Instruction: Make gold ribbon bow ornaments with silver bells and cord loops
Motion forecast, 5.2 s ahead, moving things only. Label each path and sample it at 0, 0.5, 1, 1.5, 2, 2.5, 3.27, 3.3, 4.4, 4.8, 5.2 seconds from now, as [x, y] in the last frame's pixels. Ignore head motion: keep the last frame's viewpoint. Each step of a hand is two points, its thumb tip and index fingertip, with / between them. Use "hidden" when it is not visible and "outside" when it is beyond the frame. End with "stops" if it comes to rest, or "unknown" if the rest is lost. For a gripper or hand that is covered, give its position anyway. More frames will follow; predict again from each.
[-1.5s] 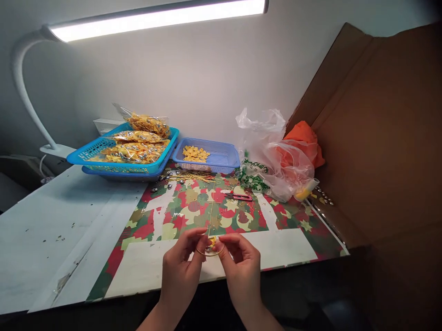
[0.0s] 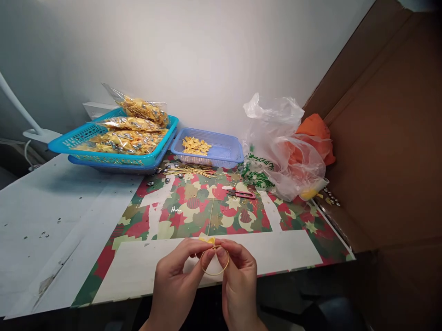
gold ribbon bow with silver bell: [211, 242] [209, 241] [208, 242] [208, 242] [208, 242] [209, 242] [208, 242] [208, 242] [206, 206] [211, 196] [210, 200]
gold cord: [214, 273] [212, 273] [210, 275] [212, 275] [213, 274] [210, 273] [211, 272] [211, 272] [213, 221] [216, 210] [214, 216]
left hand: [212, 251]/[216, 253] [213, 248]/[214, 253] [210, 251]/[211, 258] [212, 252]/[214, 256] [211, 253]/[215, 256] [209, 252]/[212, 258] [209, 257]/[212, 256] [208, 257]/[211, 256] [212, 207]/[205, 224] [210, 195]/[203, 212] [207, 201]/[205, 216]
right hand: [218, 249]/[219, 247] [214, 248]/[215, 249] [217, 251]/[214, 256] [216, 252]/[213, 257] [218, 251]/[214, 257] [219, 253]/[213, 257] [219, 251]/[213, 261] [220, 251]/[213, 261] [216, 206]/[210, 212] [218, 194]/[212, 198] [217, 199]/[212, 204]

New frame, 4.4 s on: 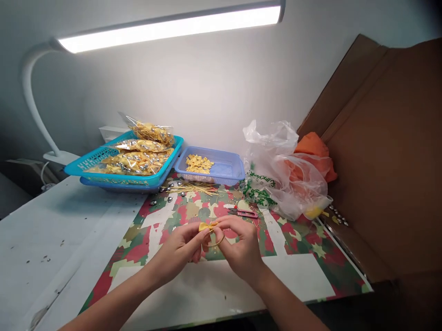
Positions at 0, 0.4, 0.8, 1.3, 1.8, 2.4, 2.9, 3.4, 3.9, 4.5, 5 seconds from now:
gold ribbon bow with silver bell: [207, 228] [213, 217] [211, 221] [209, 224] [209, 224] [209, 223] [209, 226] [203, 210] [201, 205] [193, 198] [190, 197]
gold cord: [214, 245] [217, 229] [215, 234] [212, 236] [211, 237] [207, 226] [210, 224] [200, 215] [194, 211] [185, 202] [179, 204]
thin gold sewing thread: hidden hidden hidden hidden hidden hidden hidden [223, 213] [225, 205] [219, 213] [212, 223]
left hand: [212, 230]/[206, 248] [211, 216]/[204, 234] [208, 222]/[206, 237] [212, 225]/[206, 238] [213, 224]/[208, 238] [207, 225]/[201, 237] [207, 227]/[201, 239] [202, 210]/[197, 223] [199, 204]/[196, 214] [194, 196]/[185, 203] [185, 194]/[181, 203]
right hand: [217, 228]/[211, 235] [220, 215]/[214, 219] [218, 219]/[213, 225] [216, 222]/[212, 227] [215, 223]/[211, 226] [213, 226]/[210, 224] [216, 224]/[214, 228] [238, 214]/[236, 222] [265, 204]/[261, 213] [246, 198]/[248, 205] [226, 216]/[233, 221]

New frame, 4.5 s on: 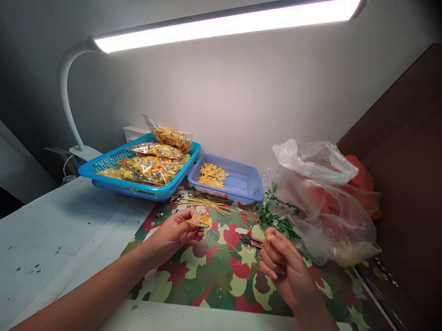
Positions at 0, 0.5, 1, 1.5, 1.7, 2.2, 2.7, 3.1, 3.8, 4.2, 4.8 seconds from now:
gold ribbon bow with silver bell: [204, 222] [201, 223] [199, 215] [204, 230] [201, 225] [198, 252] [192, 304] [206, 252] [217, 267] [214, 259] [212, 261]
gold cord: [195, 224] [188, 231] [190, 218] [195, 229] [187, 221] [180, 244] [172, 290] [194, 247] [201, 271] [199, 259] [198, 273]
thin gold sewing thread: [233, 248] [223, 257] [216, 258] [219, 271] [218, 275] [216, 256] [216, 247] [224, 249] [230, 272] [221, 274] [220, 275]
left hand: [206, 220]/[195, 225] [197, 219]/[191, 229] [199, 215]/[190, 221] [208, 225]/[197, 235] [201, 224]/[193, 226] [195, 253]/[189, 251] [194, 297]/[181, 291] [209, 253]/[193, 259] [218, 261]/[202, 279] [214, 254]/[198, 269] [213, 256]/[202, 276]
right hand: [271, 235]/[271, 244] [242, 254]/[249, 259] [277, 266]/[272, 278] [277, 254]/[274, 261] [248, 254]/[248, 263] [225, 240]/[231, 250] [216, 200]/[224, 206] [240, 216]/[239, 225] [241, 256]/[230, 266] [232, 269]/[227, 281] [229, 272]/[226, 284]

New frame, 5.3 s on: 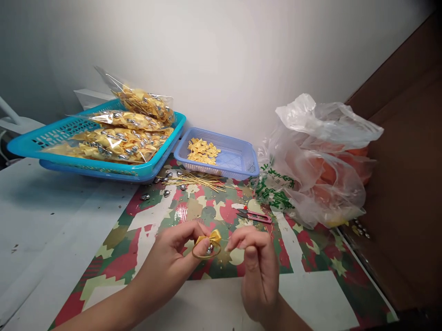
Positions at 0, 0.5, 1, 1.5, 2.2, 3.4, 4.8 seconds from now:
gold cord: [204, 257] [202, 252] [205, 256] [213, 268] [208, 253] [222, 260] [219, 266]
left hand: [214, 238]/[205, 258] [212, 236]/[202, 256] [215, 242]/[206, 261] [212, 245]/[209, 260] [213, 237]/[214, 254] [214, 237]/[212, 237] [220, 235]/[219, 241]
right hand: [252, 247]/[239, 252] [225, 258]/[237, 258] [225, 248]/[238, 265] [225, 247]/[236, 253] [231, 245]/[235, 257] [228, 242]/[239, 247] [229, 245]/[241, 250]

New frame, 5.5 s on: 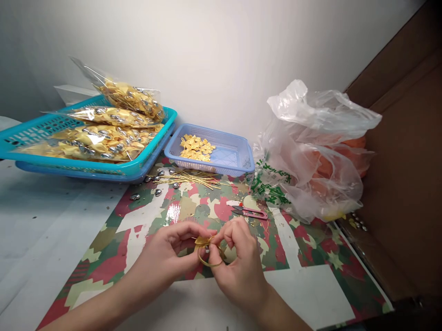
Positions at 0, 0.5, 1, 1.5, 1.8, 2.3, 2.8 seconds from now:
gold ribbon bow with silver bell: [204, 245] [206, 248] [204, 248] [204, 245] [204, 240] [201, 234] [203, 264]
gold cord: [211, 265] [209, 264] [208, 258] [213, 254] [211, 257] [240, 265] [240, 265]
left hand: [214, 246]/[212, 242] [212, 245]/[205, 251] [210, 242]/[202, 246] [208, 250]/[201, 247] [209, 241]/[197, 242] [203, 227]/[200, 228] [210, 244]/[205, 248]
right hand: [220, 246]/[228, 254] [218, 247]/[229, 252] [217, 247]/[218, 257] [217, 248]/[223, 257] [217, 237]/[232, 247] [262, 202]/[260, 224] [296, 208]/[299, 220]

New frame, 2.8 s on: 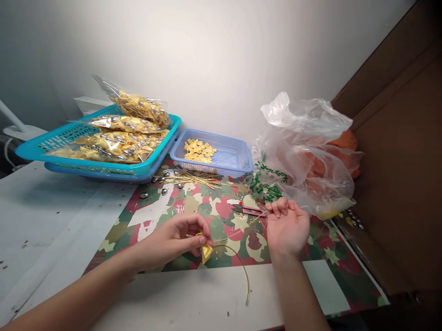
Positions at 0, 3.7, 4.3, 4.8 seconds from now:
gold ribbon bow with silver bell: [206, 251] [189, 227] stops
left hand: [211, 235]/[207, 239] outside [217, 242]/[219, 229] [206, 218]/[206, 205]
right hand: [291, 203]/[293, 214] [245, 294]/[256, 297] [236, 261]/[244, 255] [217, 220]/[223, 221]

